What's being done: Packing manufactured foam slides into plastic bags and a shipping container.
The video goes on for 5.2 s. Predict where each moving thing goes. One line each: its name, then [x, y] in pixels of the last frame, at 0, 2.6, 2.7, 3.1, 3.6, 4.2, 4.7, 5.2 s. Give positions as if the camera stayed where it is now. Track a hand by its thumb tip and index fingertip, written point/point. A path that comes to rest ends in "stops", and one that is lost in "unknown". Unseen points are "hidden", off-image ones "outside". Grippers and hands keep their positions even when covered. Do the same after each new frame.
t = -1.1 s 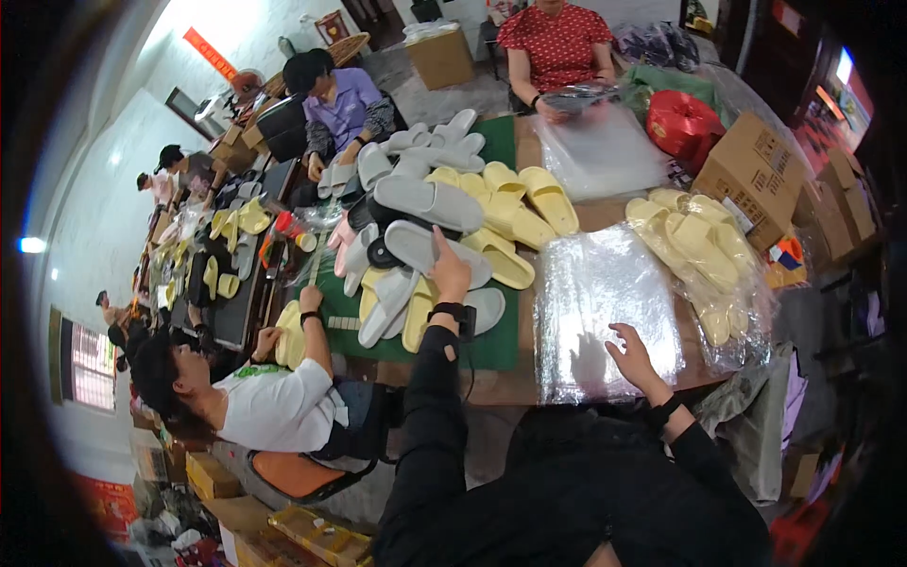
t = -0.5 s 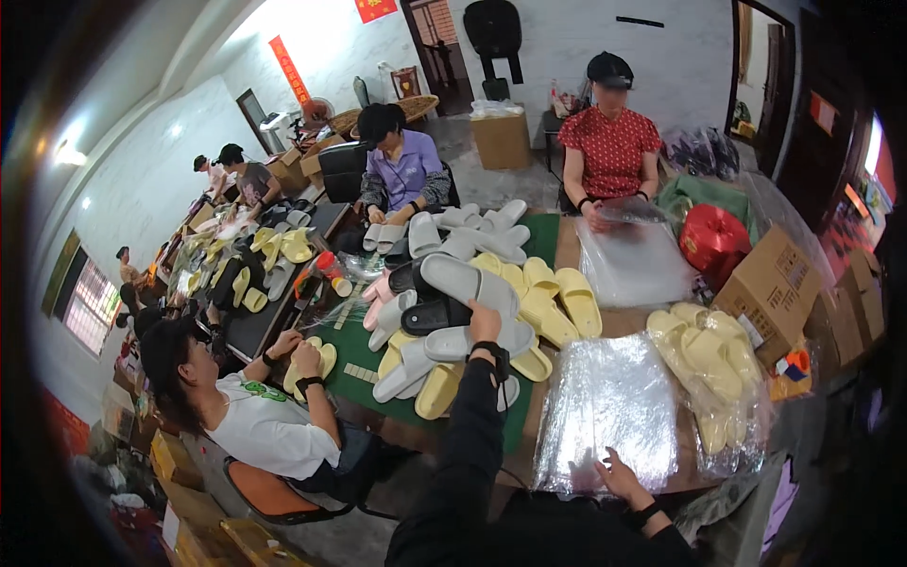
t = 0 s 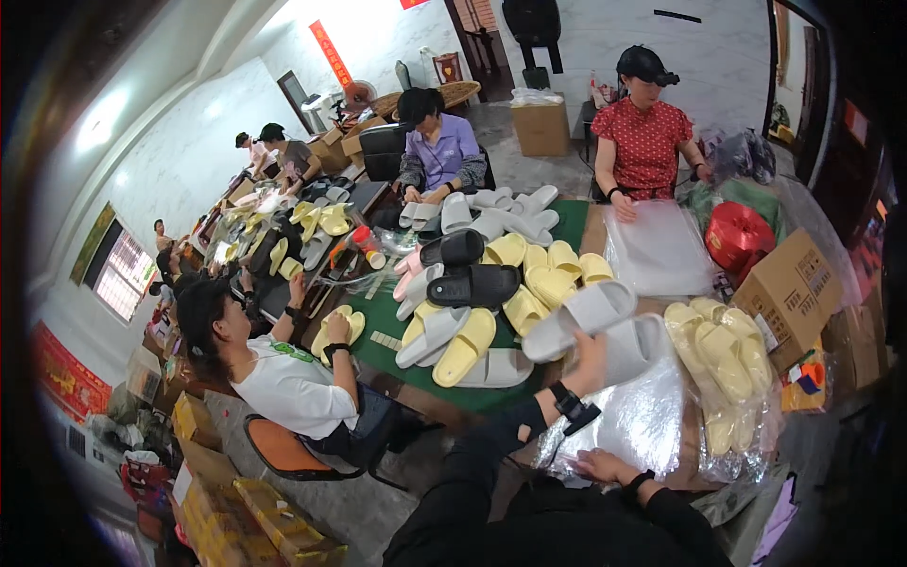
pair of grey foam slides: [595, 337] [639, 471] [639, 473] [641, 477] [647, 455] [666, 441] [655, 397] [664, 348]
clear plastic bag: [626, 418] [626, 418] [626, 418] [623, 399] [626, 407] [635, 426] [639, 409] [660, 369]
left hand: [602, 330]/[590, 327] [600, 438]/[605, 423] [597, 438]/[602, 424] [598, 428]/[596, 425] [627, 416]/[632, 407] [639, 426]/[649, 410] [650, 437]/[663, 420] [643, 404]/[642, 378]
right hand: [580, 465]/[581, 454] [654, 469]/[645, 468] [654, 468]/[646, 468] [654, 468]/[646, 469] [660, 454]/[654, 448] [666, 452]/[671, 449] [649, 421]/[663, 408] [670, 390]/[677, 372]

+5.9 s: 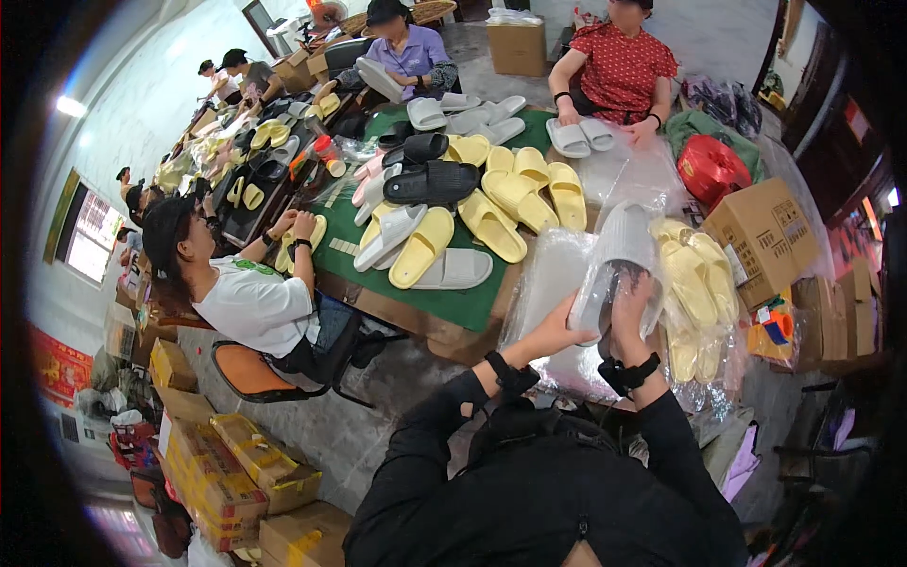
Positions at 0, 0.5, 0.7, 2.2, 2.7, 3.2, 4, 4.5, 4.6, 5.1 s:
pair of grey foam slides: [618, 269] [607, 274] [592, 277] [621, 286] [669, 319] [689, 324] [745, 507] [671, 530] [674, 514] [655, 480]
clear plastic bag: [621, 269] [611, 278] [597, 281] [641, 289] [682, 328] [706, 333] [750, 526] [693, 547] [693, 536] [663, 488]
pair of grey foam slides: [456, 268] [456, 268] [456, 268] [460, 271] [455, 262] [523, 226] [607, 276] stops
grey-green woven sack: [716, 451] [716, 451] [716, 451] [716, 451] [716, 451] [716, 451] [717, 477] [706, 484] [709, 481] [731, 493]
left hand: [593, 331]/[587, 287] [576, 345]/[574, 325] [569, 335]/[569, 317] [466, 282]/[454, 279] [472, 251]/[462, 245] [526, 212]/[519, 200] [624, 453]/[646, 443] [622, 432]/[631, 426] [613, 431]/[617, 427] [604, 449]/[610, 454]
right hand: [624, 274]/[633, 270] [611, 274]/[628, 269] [597, 275]/[614, 266] [671, 311]/[665, 305] [731, 371]/[725, 365] [751, 380]/[747, 373] outside outside outside [658, 522]/[660, 518]

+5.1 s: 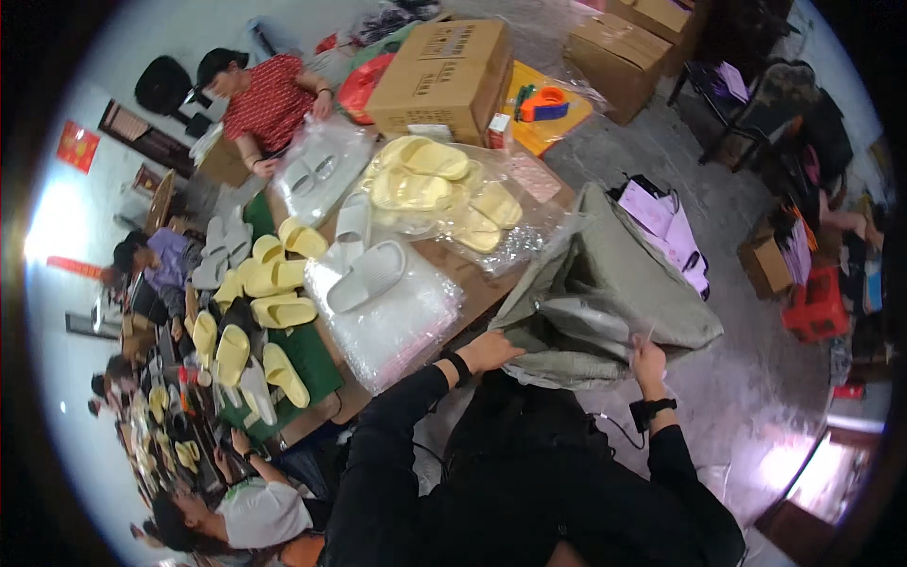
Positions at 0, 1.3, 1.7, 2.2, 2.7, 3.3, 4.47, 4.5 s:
bagged pair of yellow slides: [418, 174] [414, 181] [415, 196] [583, 349] [558, 306] [565, 354] stops
grey-green woven sack: [602, 291] [573, 274] [589, 277] [582, 295] [581, 297] [560, 330] [574, 323] [572, 321]
left hand: [507, 357]/[520, 353] [511, 365]/[511, 366] [520, 361]/[522, 354] [506, 366]/[522, 366] [515, 372]/[519, 376] [525, 370]/[533, 368] [535, 368]/[534, 365] [535, 368]/[533, 366]
right hand: [636, 344]/[635, 339] [457, 202]/[460, 207] [455, 212]/[460, 219] [643, 344]/[639, 344] [613, 318]/[613, 308] [587, 317]/[580, 316] [562, 367]/[562, 366] [564, 368]/[564, 367]

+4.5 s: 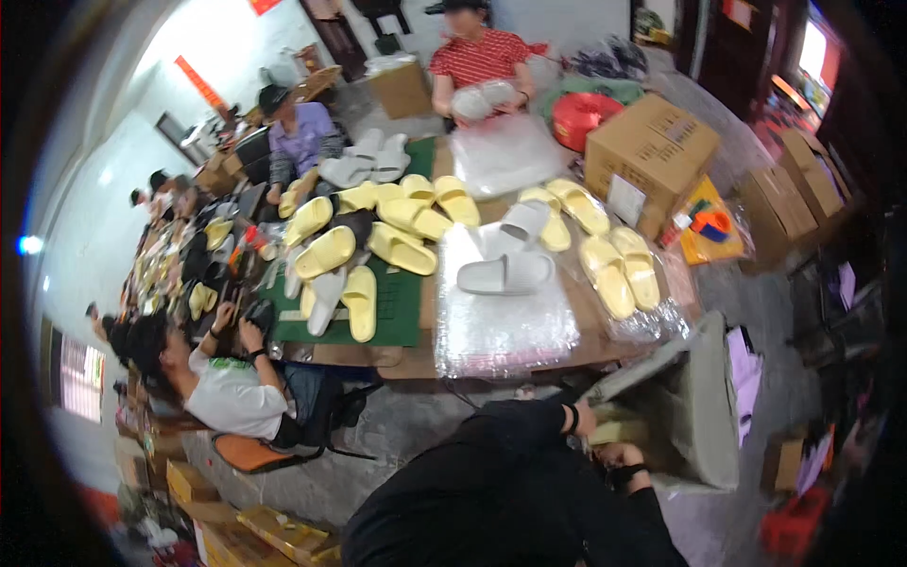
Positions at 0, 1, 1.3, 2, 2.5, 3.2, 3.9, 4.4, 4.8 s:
bagged pair of yellow slides: [564, 213] [564, 213] [585, 206] [588, 239] [588, 239] [588, 239] [604, 216] [627, 302] [641, 400]
bagged pair of yellow slides: [619, 271] [619, 271] [619, 271] [626, 289] [630, 290] [630, 289] [623, 258] [663, 375] [640, 431]
grey-green woven sack: [673, 405] [689, 399] [688, 404] [681, 382] [687, 361] [691, 357] [656, 375] [636, 398] [680, 383]
left hand: [585, 433]/[582, 431] [590, 426]/[584, 427] [589, 424]/[588, 425] [579, 413]/[581, 411] [581, 407]/[581, 404] [585, 401]/[585, 399] [586, 417]/[592, 414] [601, 433]/[610, 426] [599, 431]/[608, 424]
right hand: [599, 448]/[598, 447] [588, 270]/[585, 284] [622, 228]/[617, 235] [620, 296]/[640, 303] [624, 307]/[640, 310] [632, 289]/[627, 299] [646, 234]/[642, 237] [712, 340]/[717, 322] [696, 362]/[692, 356]

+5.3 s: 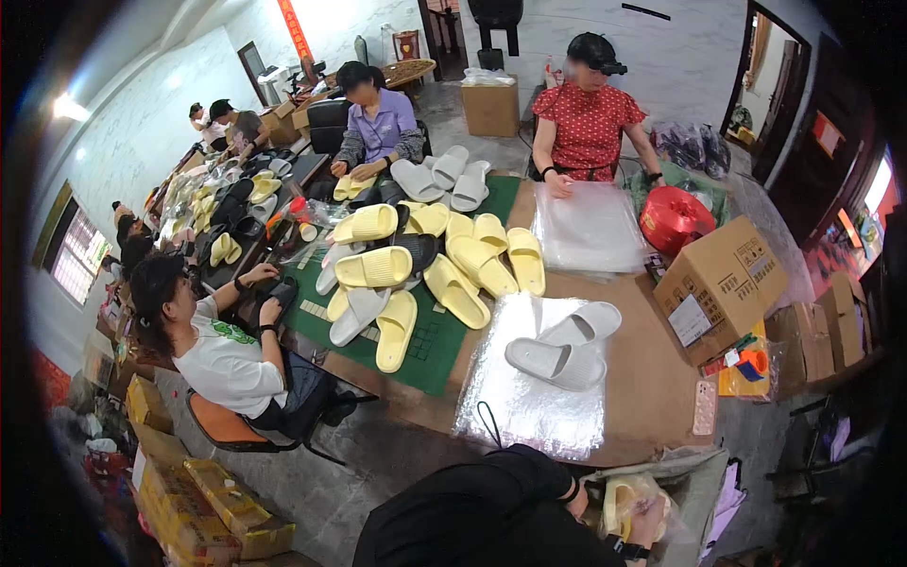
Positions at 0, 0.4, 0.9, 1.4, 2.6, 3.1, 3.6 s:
pair of grey foam slides: [564, 349] [564, 349] [564, 349] [564, 349] [592, 367] [566, 372] [554, 406]
bagged pair of yellow slides: [642, 507] [605, 507] [604, 498] hidden hidden hidden hidden
bagged pair of yellow slides: [622, 513] [591, 513] [593, 504] hidden hidden hidden hidden
grey-green woven sack: [673, 496] [658, 512] [665, 516] [695, 503] stops
left hand: [572, 519]/[577, 514] [572, 515]/[573, 513] [604, 493]/[599, 488] [550, 340]/[553, 333] [509, 433]/[522, 422] [485, 430]/[513, 424] [493, 431]/[510, 425]
right hand: [659, 495]/[653, 500] [604, 537]/[603, 533] [601, 522]/[598, 523] [568, 427]/[564, 424] [588, 345]/[597, 343] [582, 361]/[584, 362] [534, 437]/[538, 425]

